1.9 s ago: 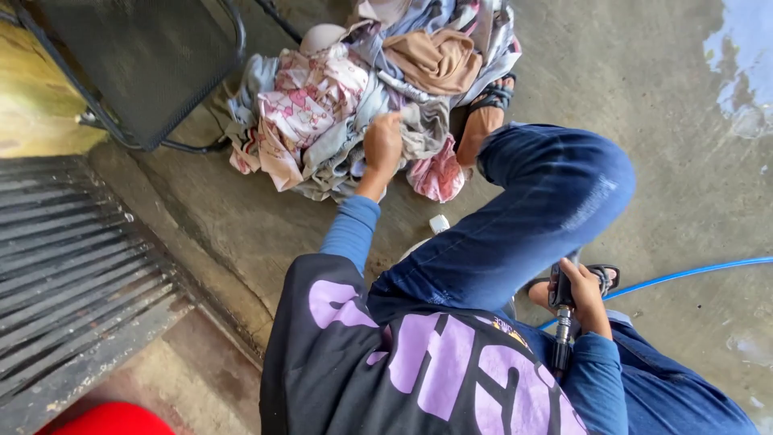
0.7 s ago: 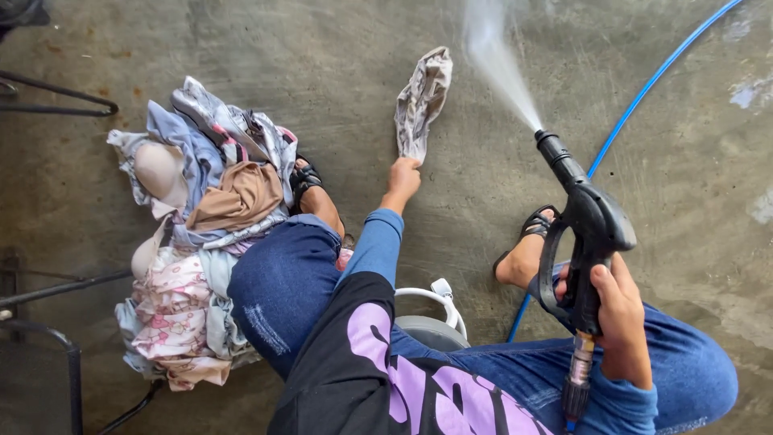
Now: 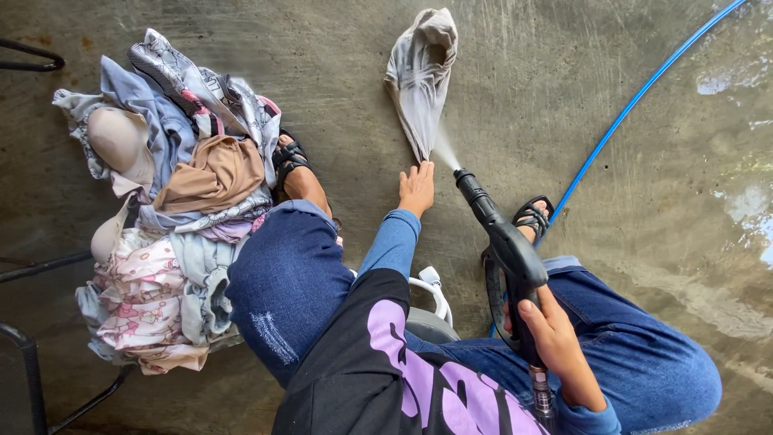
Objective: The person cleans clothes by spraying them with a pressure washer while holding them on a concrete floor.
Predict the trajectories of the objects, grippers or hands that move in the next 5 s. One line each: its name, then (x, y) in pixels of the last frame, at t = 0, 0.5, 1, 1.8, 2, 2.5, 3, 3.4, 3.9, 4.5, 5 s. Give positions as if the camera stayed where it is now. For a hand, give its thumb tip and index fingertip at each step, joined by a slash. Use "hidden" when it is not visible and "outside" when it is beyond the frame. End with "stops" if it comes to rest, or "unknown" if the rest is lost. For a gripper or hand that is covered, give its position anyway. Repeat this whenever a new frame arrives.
black pressure washer gun: (512, 257) (502, 248) (497, 224) (491, 228) (496, 220) (500, 206) (501, 198) (494, 185) (493, 176) (493, 180) (486, 174)
beige-grey underwear: (422, 77) (417, 76) (413, 52) (416, 74) stops
right hand: (522, 300)/(511, 291) (510, 290)/(503, 284) (507, 285)/(504, 269) (497, 268)/(493, 255) (510, 254)/(511, 263) (511, 249)/(516, 242) (514, 238)/(516, 219) (512, 224)/(512, 202) (509, 216)/(509, 197) (510, 217)/(510, 199) (503, 213)/(503, 194)

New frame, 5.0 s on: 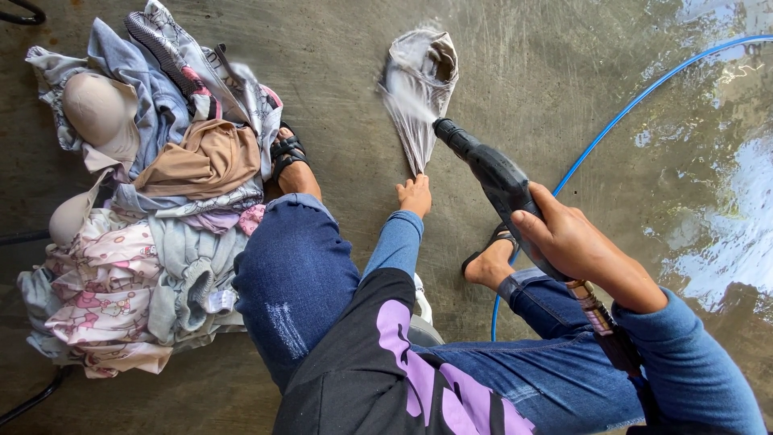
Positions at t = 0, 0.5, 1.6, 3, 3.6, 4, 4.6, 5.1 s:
black pressure washer gun: (502, 180) (500, 171) (502, 178) (507, 167) (506, 172) (516, 206) (545, 200) (555, 229)
beige-grey underwear: (420, 88) (419, 87) (423, 90) (419, 92) (424, 113) (432, 128) (417, 67) (395, 107)
left hand: (419, 193)/(425, 181) (419, 193)/(425, 181) (420, 193)/(426, 182) (420, 192)/(426, 181) (425, 193)/(427, 192) (425, 193)/(415, 184) (398, 136)/(402, 131) (432, 183)/(442, 164)
right hand: (518, 216)/(514, 200) (514, 205)/(511, 191) (515, 208)/(515, 197) (518, 205)/(517, 192) (517, 211)/(518, 205) (525, 241)/(524, 229) (562, 245)/(560, 252) (570, 275)/(568, 268)

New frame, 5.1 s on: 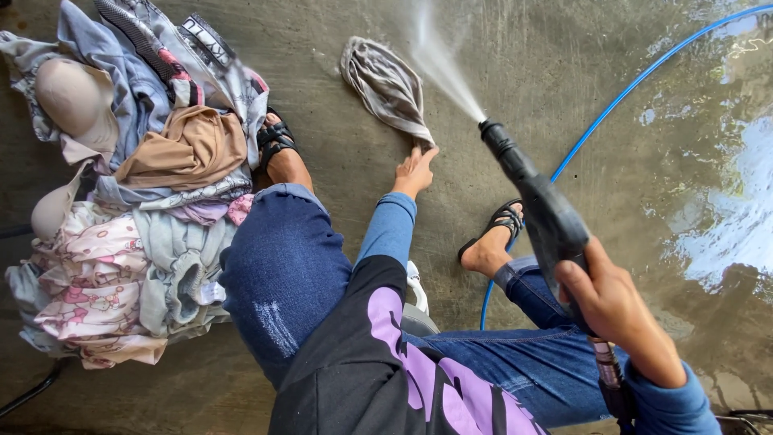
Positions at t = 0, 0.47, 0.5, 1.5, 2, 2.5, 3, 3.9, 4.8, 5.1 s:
black pressure washer gun: (550, 217) (509, 223) (515, 222) (523, 238) (494, 232) (496, 221) (495, 253) (493, 279) (513, 250) (524, 246)
beige-grey underwear: (386, 88) (380, 88) (382, 87) (399, 84) (392, 78) (390, 75) (385, 86) (381, 90) (368, 93) (359, 80)
left hand: (426, 168)/(436, 148) (422, 166)/(420, 155) (418, 158)/(416, 150) (409, 176)/(421, 158) (410, 184)/(422, 160) (410, 185)/(421, 160) (414, 186)/(415, 165) (414, 199)/(412, 186) (413, 198)/(418, 174) (413, 199)/(418, 175)
right hand: (563, 266)/(562, 258) (525, 265)/(524, 234) (530, 265)/(529, 235) (535, 283)/(533, 255) (505, 270)/(500, 256) (506, 260)/(504, 268) (504, 289)/(501, 286) (509, 320)/(504, 326) (525, 287)/(521, 297) (537, 293)/(524, 300)

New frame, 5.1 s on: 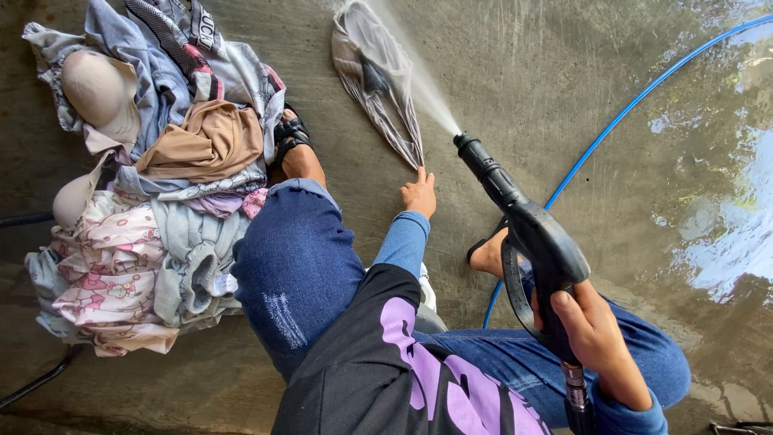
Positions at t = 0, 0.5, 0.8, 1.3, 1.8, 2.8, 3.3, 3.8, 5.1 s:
black pressure washer gun: (542, 244) (508, 272) (525, 279) (544, 269) (540, 275) (500, 250) (473, 264) (470, 262) (474, 283)
beige-grey underwear: (376, 77) (387, 96) (378, 94) (380, 89) (369, 92) (361, 84) (185, 134) outside outside
light grey shorts: (194, 262) (194, 262) (194, 262) (194, 262) (194, 262) (194, 262) (194, 262) (194, 262) (222, 116)
left hand: (425, 197)/(430, 173) (426, 194)/(429, 177) (424, 196)/(430, 174) (423, 198)/(430, 173) (425, 198)/(430, 174) (406, 150)/(409, 150) unknown
right hand: (555, 290)/(540, 298) (524, 311)/(520, 319) (540, 324)/(531, 332) (557, 317)/(547, 322) (552, 324)/(538, 332) (507, 289)/(503, 272) (475, 282)/(474, 279) (473, 283)/(472, 280) (472, 307)/(472, 298)

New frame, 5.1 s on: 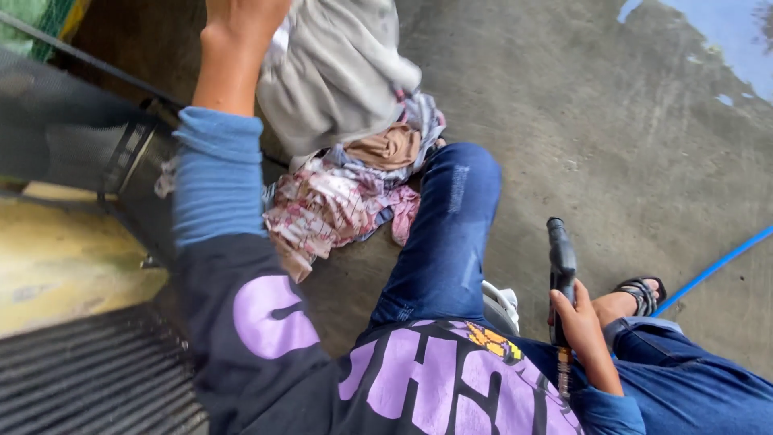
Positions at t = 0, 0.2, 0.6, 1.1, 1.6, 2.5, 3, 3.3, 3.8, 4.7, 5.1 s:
black pressure washer gun: (562, 272) (568, 283) (580, 295) (685, 301) (617, 304) (621, 295) (606, 294) (619, 300) (597, 291) (665, 298) (663, 297)
light grey shorts: (426, 73) (449, 31) (571, 52) (565, 148) (560, 158) (561, 158) (564, 159) (564, 158) (562, 170) stops
right hand: (555, 292)/(557, 290) (557, 294)/(575, 286) (570, 306)/(583, 294) (665, 341)/(654, 343) (614, 339)/(606, 341) (620, 332)/(611, 345) (607, 332)/(601, 346) (619, 334)/(613, 339) (603, 328)/(592, 340) (661, 332)/(648, 341) (661, 328)/(648, 330)

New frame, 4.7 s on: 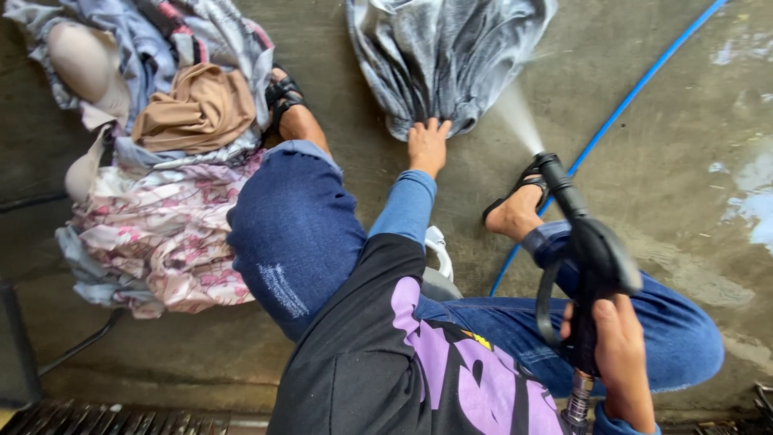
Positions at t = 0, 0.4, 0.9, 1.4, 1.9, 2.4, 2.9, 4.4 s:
black pressure washer gun: (595, 254) (592, 249) (582, 246) (545, 232) (538, 226) (508, 232) (500, 243) (600, 243)
light grey shorts: (444, 58) (439, 63) (427, 59) (427, 53) (425, 51) (428, 47) (426, 48) (442, 51)
left hand: (438, 141)/(448, 124) (427, 149)/(441, 124) (419, 155)/(439, 129) (417, 155)/(438, 126) (420, 147)/(437, 126) (425, 146)/(430, 141) (426, 146)/(435, 127) (465, 129)/(465, 127)
right hand: (599, 300)/(586, 307) (596, 291)/(582, 289) (588, 288)/(573, 287) (556, 275)/(540, 272) (542, 272)/(529, 268) (519, 276)/(512, 278) (513, 282)/(505, 283) (603, 285)/(584, 280)

